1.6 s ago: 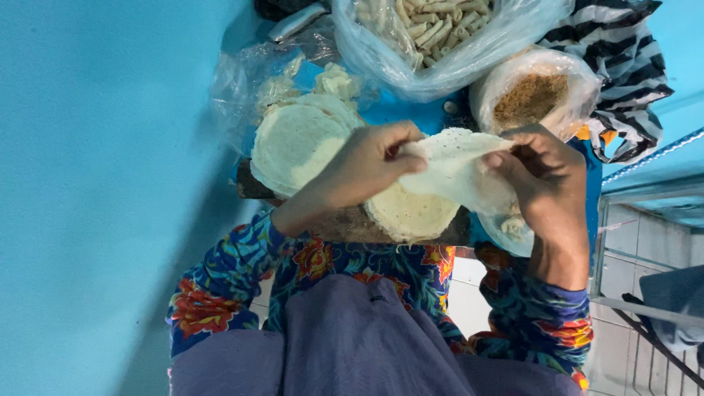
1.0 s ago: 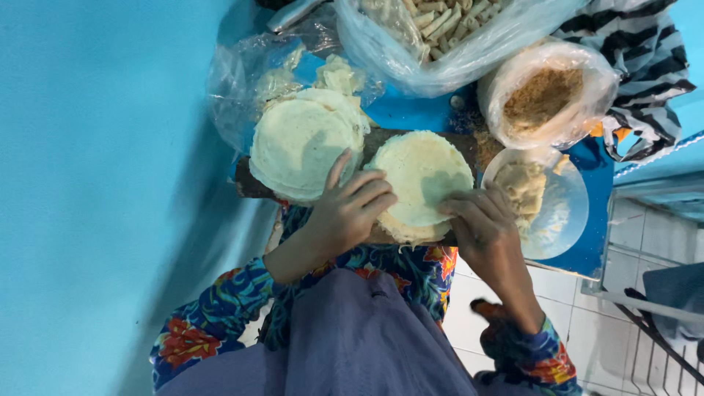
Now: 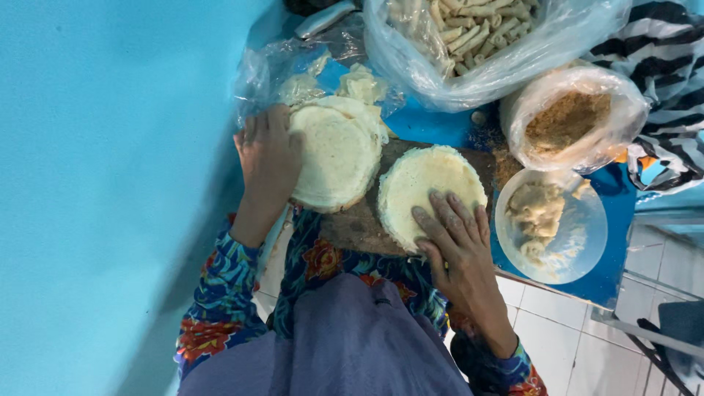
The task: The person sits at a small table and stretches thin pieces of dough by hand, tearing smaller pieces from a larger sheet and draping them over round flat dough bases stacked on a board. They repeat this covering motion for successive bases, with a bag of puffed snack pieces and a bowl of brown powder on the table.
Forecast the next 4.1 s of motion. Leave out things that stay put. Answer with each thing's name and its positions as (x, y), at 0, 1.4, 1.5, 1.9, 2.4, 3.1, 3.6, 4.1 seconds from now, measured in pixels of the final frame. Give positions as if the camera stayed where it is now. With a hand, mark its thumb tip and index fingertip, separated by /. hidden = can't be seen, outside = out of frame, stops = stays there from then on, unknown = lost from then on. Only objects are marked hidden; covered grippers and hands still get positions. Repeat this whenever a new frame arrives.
thin round dough sheet: hidden hidden hidden hidden (452, 220) (523, 206) (435, 193) (434, 196)
thin round dough sheet: (331, 155) (482, 229) (479, 224) (453, 194) (430, 215) (288, 175) (267, 186) (284, 179)
left hand: (298, 136)/(290, 118) (435, 238)/(446, 226) (438, 234)/(449, 220) (449, 226)/(459, 212) (424, 204)/(430, 203) (256, 188)/(260, 179) (246, 181)/(252, 172) (274, 179)/(283, 182)
right hand: (422, 243)/(418, 212) (494, 206)/(497, 182) (489, 208)/(507, 177) (479, 228)/(489, 223) (472, 220)/(470, 215) (560, 204)/(550, 187) (471, 178)/(465, 173) (471, 189)/(476, 180)

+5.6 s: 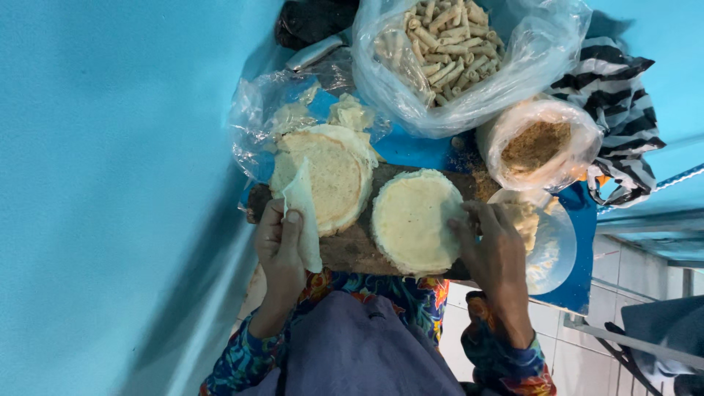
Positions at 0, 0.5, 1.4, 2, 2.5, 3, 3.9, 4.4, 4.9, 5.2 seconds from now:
thin round dough sheet: (418, 220) (447, 212) stops
thin round dough sheet: hidden hidden hidden hidden hidden hidden hidden (411, 234) (413, 242) (424, 257)
thin round dough sheet: (301, 213) (316, 213) (423, 234) (398, 211) (392, 216) (394, 218) (379, 240) (384, 238) (384, 243) (384, 257)
left hand: (292, 212)/(302, 210) (310, 214)/(316, 210) (398, 241)/(402, 230) (429, 275)/(424, 232) (416, 264)/(402, 237) (395, 254)/(392, 250) (365, 231)/(366, 231) (362, 239)/(373, 235) (371, 236)/(381, 230) (386, 238)/(389, 232)
right hand: (455, 221)/(467, 205) (463, 220)/(469, 206) (444, 237)/(467, 202) (436, 232)/(426, 227) (421, 238)/(416, 236) (423, 239)/(412, 235) (404, 249)/(403, 240) (416, 230)/(409, 229) (421, 235)/(416, 231) (434, 232)/(435, 227)

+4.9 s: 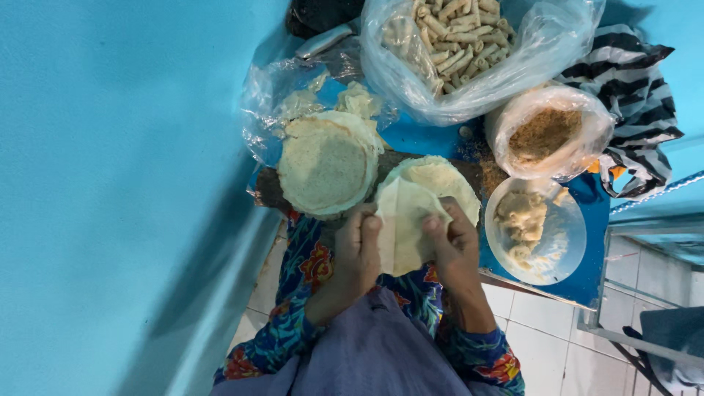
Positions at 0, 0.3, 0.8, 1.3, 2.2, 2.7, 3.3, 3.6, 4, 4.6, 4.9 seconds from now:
thin round dough sheet: (418, 225) (429, 242) (506, 235) (428, 207) (431, 191) (431, 191) hidden hidden hidden hidden hidden
thin round dough sheet: (388, 225) (389, 240) (261, 196) (301, 200) (400, 250) (456, 186) (426, 206) (421, 209) stops
left hand: (375, 218)/(386, 214) (391, 220)/(394, 216) (264, 190)/(269, 185) (306, 194)/(312, 182) (405, 250)/(414, 242) (428, 191)/(429, 184) (402, 237)/(407, 225) (397, 239)/(406, 229) (391, 236)/(405, 226) (340, 169)/(344, 151) (343, 159)/(350, 140)
right hand: (426, 218)/(421, 214) (440, 217)/(441, 212) (538, 206)/(523, 190) (459, 192)/(460, 188) (433, 252)/(417, 227) (489, 209)/(489, 194) (471, 227)/(461, 217) (436, 176)/(442, 162) (447, 176)/(447, 157) (419, 219)/(421, 180) (419, 218)/(421, 180)

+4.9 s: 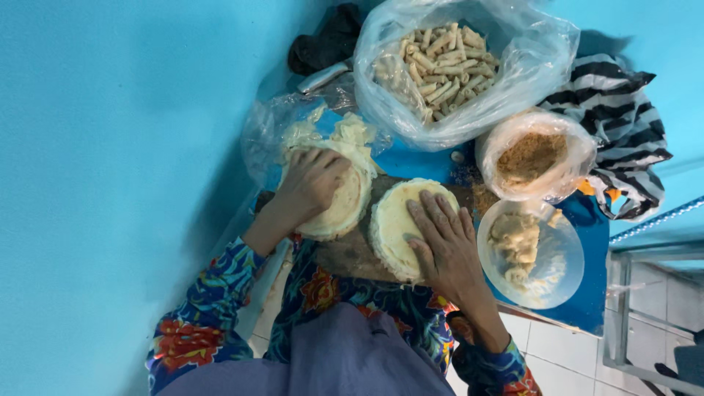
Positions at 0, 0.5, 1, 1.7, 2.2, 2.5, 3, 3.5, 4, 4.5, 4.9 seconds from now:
stack of round dough sheets: (328, 191) (328, 191) (328, 188) (365, 203) (383, 230) (374, 203) (382, 200) (409, 199) (395, 216) (393, 231) (389, 238)
thin round dough sheet: hidden hidden hidden hidden hidden hidden hidden hidden (420, 205) (425, 224) (418, 238)
left hand: (340, 185)/(347, 166) (344, 175)/(338, 174) (343, 180)/(346, 172) (371, 217)/(369, 213) (373, 210)/(382, 205) (378, 224)/(387, 212) (390, 219)/(392, 208) (405, 244)/(410, 212) (385, 225)/(396, 213) (380, 233)/(389, 226) (374, 226)/(387, 220)
right hand: (412, 241)/(413, 204) (413, 240)/(414, 204) (415, 237)/(415, 202) (404, 201)/(401, 187) (410, 206)/(418, 179) (389, 227)/(406, 204) (411, 225)/(414, 217) (415, 215)/(431, 198) (435, 204)/(442, 196) (447, 208)/(448, 208) (423, 215)/(429, 205)

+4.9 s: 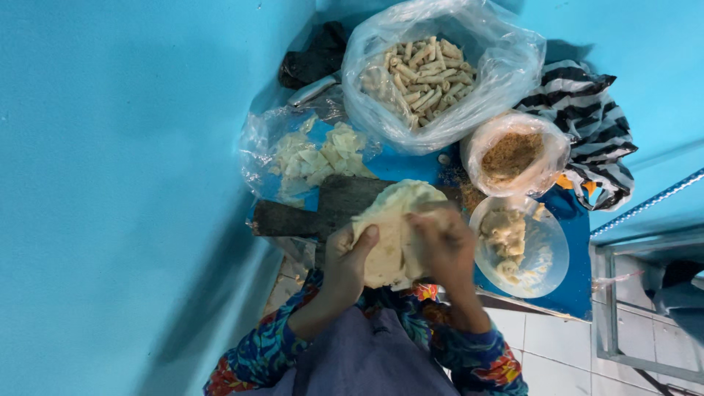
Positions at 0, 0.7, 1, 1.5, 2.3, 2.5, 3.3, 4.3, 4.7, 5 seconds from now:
stack of round dough sheets: (388, 236) (307, 189) (313, 181) (313, 184) (315, 187) (314, 186) (314, 186) (314, 186) (311, 184) (324, 192)
thin round dough sheet: (415, 236) (489, 221) (455, 223) (407, 220) (404, 224) (406, 221) (416, 220) stops
left hand: (372, 227)/(384, 221) (274, 172)/(271, 161) (279, 164)/(273, 149) (279, 168)/(275, 157) (301, 174)/(269, 152) (356, 216)/(353, 191) (394, 254)/(396, 224) (277, 183)/(270, 174) (273, 171)/(272, 169) (291, 185)/(290, 181)
right hand: (418, 214)/(424, 205) (519, 191)/(507, 182) (483, 193)/(473, 186) (439, 220)/(446, 207) (426, 216)/(424, 203) (400, 226)/(399, 208) (407, 231)/(399, 203) (492, 236)/(490, 220) (403, 251)/(397, 216) (391, 261)/(395, 241)

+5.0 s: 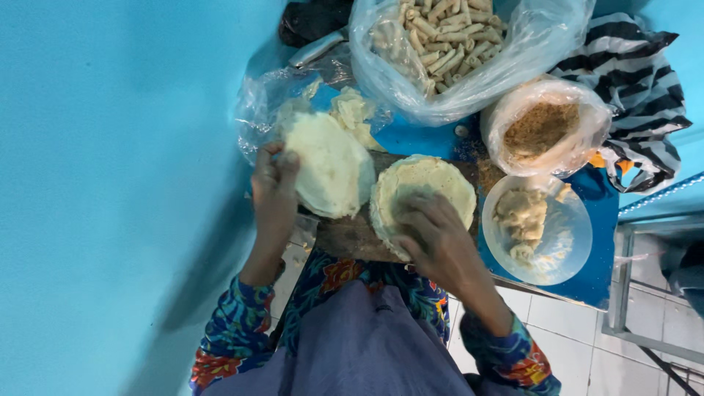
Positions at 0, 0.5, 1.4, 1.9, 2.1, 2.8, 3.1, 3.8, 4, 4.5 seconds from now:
stack of round dough sheets: (327, 164) (352, 168) (367, 170) (349, 174) (324, 145) (322, 165) stops
thin round dough sheet: hidden hidden hidden (397, 171) (480, 176) (420, 210) (455, 211) (425, 225) (419, 223) (435, 222)
left hand: (291, 155)/(291, 150) (359, 194)/(352, 180) (370, 201)/(357, 180) (325, 163)/(322, 162) (285, 136)/(281, 120) (356, 178)/(418, 183) (406, 232)/(429, 213) (407, 225)/(414, 222) (415, 227)/(422, 227) (412, 232)/(419, 226)
right hand: (396, 240)/(402, 219) (355, 214)/(363, 182) (387, 199)/(384, 196) (419, 167)/(412, 175) (524, 170)/(525, 164) (463, 192)/(473, 160) (504, 185)/(512, 176) (464, 215)/(481, 200) (426, 241)/(443, 225) (477, 215)/(472, 208)

